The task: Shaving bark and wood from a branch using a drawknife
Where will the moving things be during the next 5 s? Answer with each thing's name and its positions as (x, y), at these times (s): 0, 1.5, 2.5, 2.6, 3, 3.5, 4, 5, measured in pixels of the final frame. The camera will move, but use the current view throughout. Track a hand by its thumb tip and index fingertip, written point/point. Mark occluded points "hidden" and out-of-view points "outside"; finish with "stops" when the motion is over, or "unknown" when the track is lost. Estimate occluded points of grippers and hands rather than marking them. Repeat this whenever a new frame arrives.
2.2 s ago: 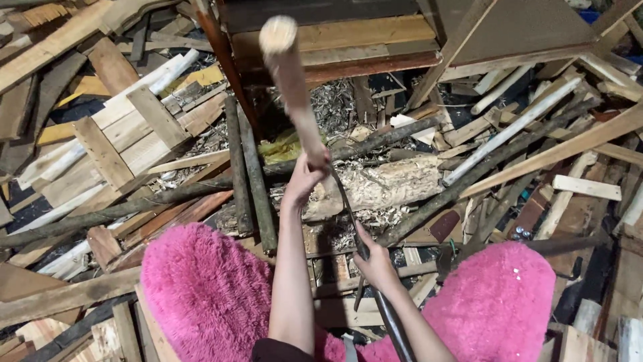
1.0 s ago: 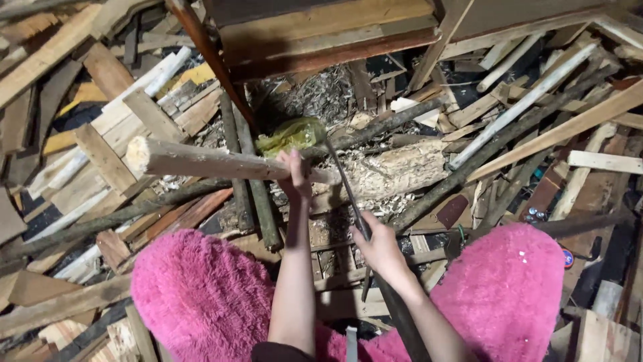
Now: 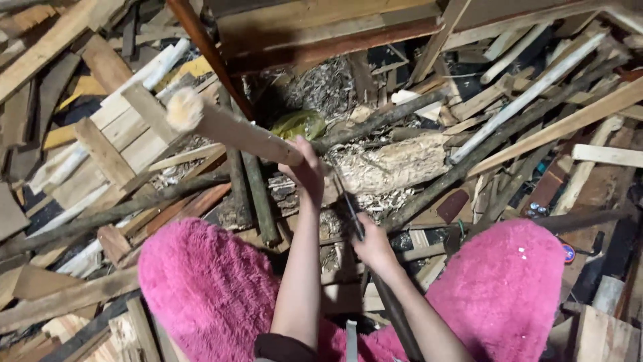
peeled pale wooden branch: (271, 149) (277, 151) (267, 159) (276, 157) (288, 154) (271, 144) (271, 145) (275, 150)
left hand: (305, 139)/(310, 153) (301, 140)/(310, 151) (303, 145)/(307, 161) (315, 145)/(314, 160) (329, 149)/(323, 164) (310, 128)/(283, 112) (292, 125)/(299, 143) (289, 127)/(298, 146)

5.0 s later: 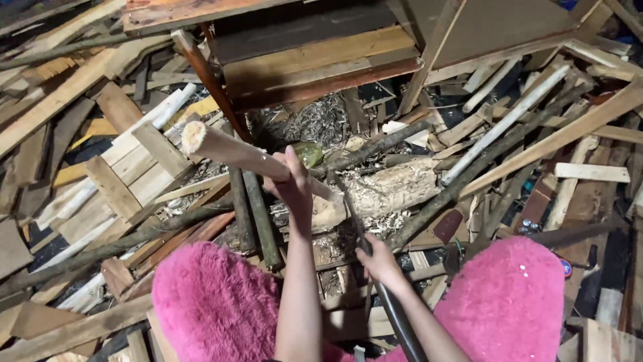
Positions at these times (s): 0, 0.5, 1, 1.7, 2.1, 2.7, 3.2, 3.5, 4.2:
peeled pale wooden branch: (277, 170) (276, 166) (269, 167) (287, 163) (270, 158) (279, 158) (271, 152) (269, 155) (288, 146)
long dark-handled curved knife: (372, 261) (362, 259) (364, 258) (360, 262) (365, 260) (364, 263) (364, 256) (366, 260) (360, 247)
left hand: (291, 148)/(299, 165) (287, 146)/(296, 159) (286, 148)/(293, 162) (297, 148)/(303, 163) (284, 146)/(289, 161) (296, 138)/(298, 150) (289, 138)/(291, 150) (287, 140)/(289, 150) (306, 140)/(296, 142)
right hand: (359, 249)/(359, 240) (349, 255)/(349, 240) (350, 253)/(349, 243) (349, 256)/(349, 239) (353, 256)/(353, 245) (353, 260)/(354, 245) (352, 248)/(349, 241) (350, 251)/(350, 239) (346, 253)/(340, 237)

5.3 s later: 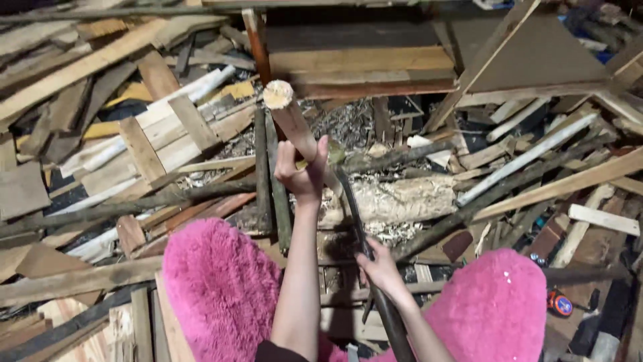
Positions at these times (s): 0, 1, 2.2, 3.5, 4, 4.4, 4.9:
peeled pale wooden branch: (309, 151) (312, 145) (306, 137) (320, 155) (308, 152) (313, 158) (318, 164)
long dark-handled curved knife: (371, 261) (367, 255) (374, 262) (365, 249) (362, 250) (365, 248) (365, 256)
left hand: (325, 136)/(306, 149) (324, 128)/(302, 144) (321, 119)/(302, 130) (320, 127)/(304, 108) (306, 126)/(277, 105) (307, 129)/(261, 111) (299, 127)/(262, 105)
right hand: (358, 255)/(356, 242) (354, 249)/(354, 235) (358, 251)/(360, 239) (354, 258)/(354, 257) (352, 263)/(348, 244) (356, 267)/(353, 251) (355, 268)/(349, 255)

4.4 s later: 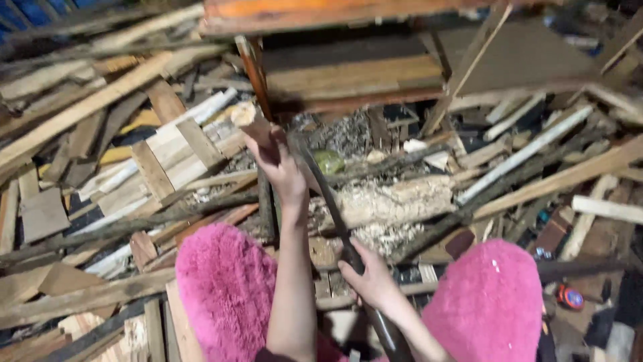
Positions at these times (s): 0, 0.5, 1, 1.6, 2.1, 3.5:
peeled pale wooden branch: (291, 166) (297, 172) (294, 168) (293, 164) (287, 175) (343, 216)
long dark-handled curved knife: (351, 251) (351, 259) (358, 263) (358, 262) (367, 268) (400, 265)
left hand: (281, 139)/(244, 129) (275, 139)/(245, 124) (259, 130)/(226, 120) (261, 122)/(241, 110) (256, 146)/(247, 128) (237, 157)/(254, 141)
right hand: (343, 270)/(340, 255) (342, 271)/(336, 259) (347, 262)/(347, 242) (349, 261)/(344, 248) (355, 260)/(352, 255) (388, 243)/(384, 244)

